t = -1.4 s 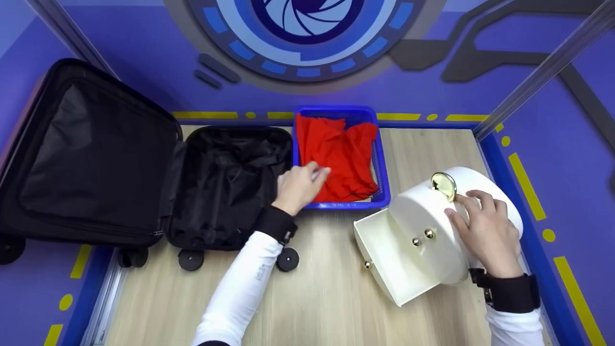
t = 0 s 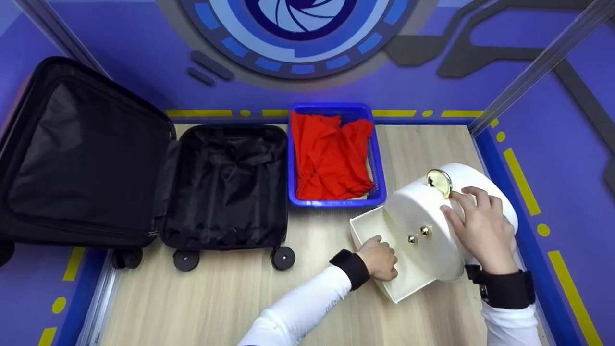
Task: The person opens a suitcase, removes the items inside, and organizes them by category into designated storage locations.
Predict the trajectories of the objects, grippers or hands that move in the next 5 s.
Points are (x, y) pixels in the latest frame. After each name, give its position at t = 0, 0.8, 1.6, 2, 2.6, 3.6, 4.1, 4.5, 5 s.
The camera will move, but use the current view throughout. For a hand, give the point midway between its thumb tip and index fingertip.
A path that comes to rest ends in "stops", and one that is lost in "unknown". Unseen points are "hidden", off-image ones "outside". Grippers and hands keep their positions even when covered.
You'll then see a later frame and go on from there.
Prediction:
white drawer with gold knob: (390, 252) (390, 252) (390, 252) (390, 252) (392, 253) (402, 246) stops
left hand: (393, 270) (386, 272) (361, 250) (365, 267) (371, 263) (392, 252) (399, 247) (401, 246) (389, 245)

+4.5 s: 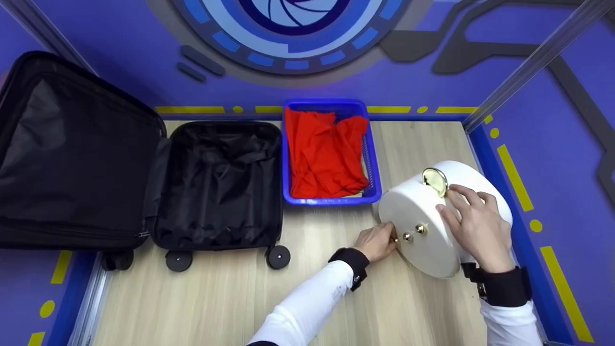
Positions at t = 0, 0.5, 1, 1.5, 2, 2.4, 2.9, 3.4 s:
white cosmetic organizer with gold ears: (444, 219) (444, 219) (444, 219) (445, 212) (445, 202) (439, 167) (426, 134) (419, 119)
left hand: (396, 244) (385, 243) (301, 229) (280, 239) stops
right hand: (445, 204) (444, 204) (437, 217) (414, 223) (421, 204) (426, 177) (420, 143) (411, 123)

